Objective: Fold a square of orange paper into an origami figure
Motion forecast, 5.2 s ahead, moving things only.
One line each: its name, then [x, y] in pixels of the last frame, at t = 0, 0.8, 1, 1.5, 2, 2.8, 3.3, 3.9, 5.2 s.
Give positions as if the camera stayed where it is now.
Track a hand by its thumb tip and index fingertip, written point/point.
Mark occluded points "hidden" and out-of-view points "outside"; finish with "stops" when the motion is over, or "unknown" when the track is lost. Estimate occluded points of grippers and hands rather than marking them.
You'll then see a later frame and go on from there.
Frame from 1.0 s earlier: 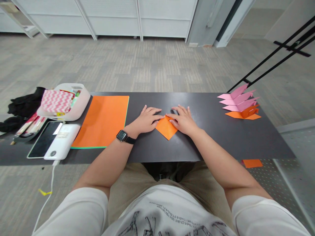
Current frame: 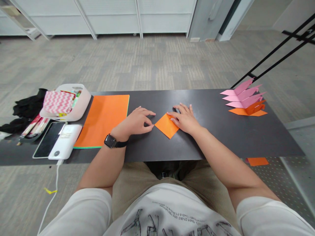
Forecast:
folded orange origami paper: [167, 126] [168, 125] [169, 125] [170, 126] [170, 126] [172, 126] [172, 126] [174, 127] [171, 125]
left hand: [152, 126]/[151, 129] [163, 122]/[168, 117] [169, 131]/[169, 121] [169, 133]/[171, 118] [170, 134]/[172, 118] unknown
right hand: [172, 119]/[167, 114] [170, 125]/[168, 114] [170, 125]/[168, 114] [173, 125]/[171, 116] [174, 124]/[170, 116] [183, 124]/[180, 120] [182, 128]/[179, 122] [184, 128]/[180, 123] [185, 126]/[181, 125]

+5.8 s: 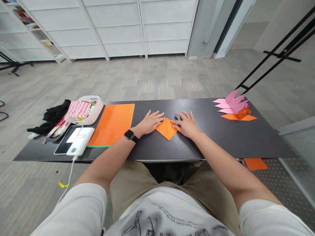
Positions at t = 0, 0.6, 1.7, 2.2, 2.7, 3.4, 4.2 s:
left hand: [159, 122]/[165, 119] [159, 127]/[165, 122] [165, 132]/[166, 130] [165, 126]/[165, 123] [157, 124]/[164, 123] [161, 128]/[163, 129] [162, 127]/[161, 127]
right hand: [174, 126]/[171, 121] [174, 126]/[171, 122] [176, 123]/[172, 121] [175, 123]/[172, 125] [178, 119]/[173, 120] [171, 134]/[168, 130] [170, 139]/[166, 131]

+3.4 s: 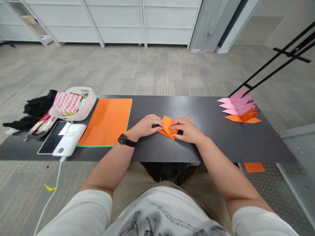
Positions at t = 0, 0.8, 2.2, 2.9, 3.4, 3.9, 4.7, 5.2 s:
left hand: [162, 128]/[164, 129] [162, 127]/[161, 127] [163, 126]/[163, 125] [163, 126]/[164, 122] [160, 138]/[168, 130] [162, 140]/[168, 130] stops
right hand: [172, 135]/[169, 130] [170, 140]/[166, 132] [173, 143]/[170, 142] [172, 139]/[167, 139] [172, 139]/[167, 139] [172, 139]/[167, 139] [173, 141]/[169, 141] [174, 142]/[170, 144]

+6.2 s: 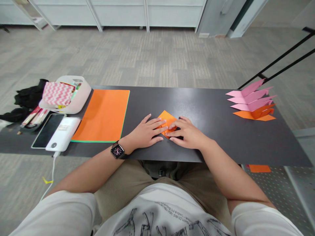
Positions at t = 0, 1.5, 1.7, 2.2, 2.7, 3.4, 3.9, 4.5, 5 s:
left hand: [162, 138]/[167, 129] [161, 140]/[167, 130] [160, 142]/[166, 132] [161, 143]/[167, 133] [161, 144]/[167, 133] [161, 141]/[167, 133] [159, 135]/[165, 129] [152, 119]/[154, 113] [161, 133]/[165, 128]
right hand: [172, 138]/[166, 137] [172, 136]/[169, 137] [172, 137]/[168, 137] [175, 139]/[172, 141] [173, 139]/[169, 139] stops

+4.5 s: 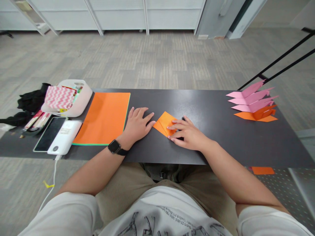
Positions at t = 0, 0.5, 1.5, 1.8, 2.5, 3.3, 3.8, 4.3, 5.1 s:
left hand: [153, 121]/[155, 115] [162, 135]/[167, 130] [166, 133]/[166, 129] [167, 133]/[167, 128] [167, 136]/[167, 129] stops
right hand: [173, 139]/[170, 140] [174, 139]/[170, 140] [173, 139]/[170, 140] [178, 129]/[172, 127] [180, 124]/[174, 124] stops

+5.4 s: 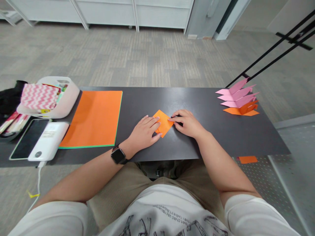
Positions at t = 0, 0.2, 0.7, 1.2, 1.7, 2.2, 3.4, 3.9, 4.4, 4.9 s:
left hand: [161, 134]/[162, 125] [161, 133]/[162, 126] [160, 133]/[160, 126] [158, 132]/[159, 127] [157, 136]/[159, 131] [152, 126]/[152, 121] [154, 142]/[159, 130] [155, 145]/[161, 134] [161, 134]/[161, 132] [159, 130]/[161, 129]
right hand: [175, 123]/[167, 122] [175, 123]/[167, 122] [169, 122]/[163, 120] [161, 127]/[159, 122] [160, 132]/[159, 122] [160, 133]/[159, 122] [161, 133]/[159, 122] [163, 136]/[159, 121] [175, 123]/[171, 120] [172, 122]/[166, 118]

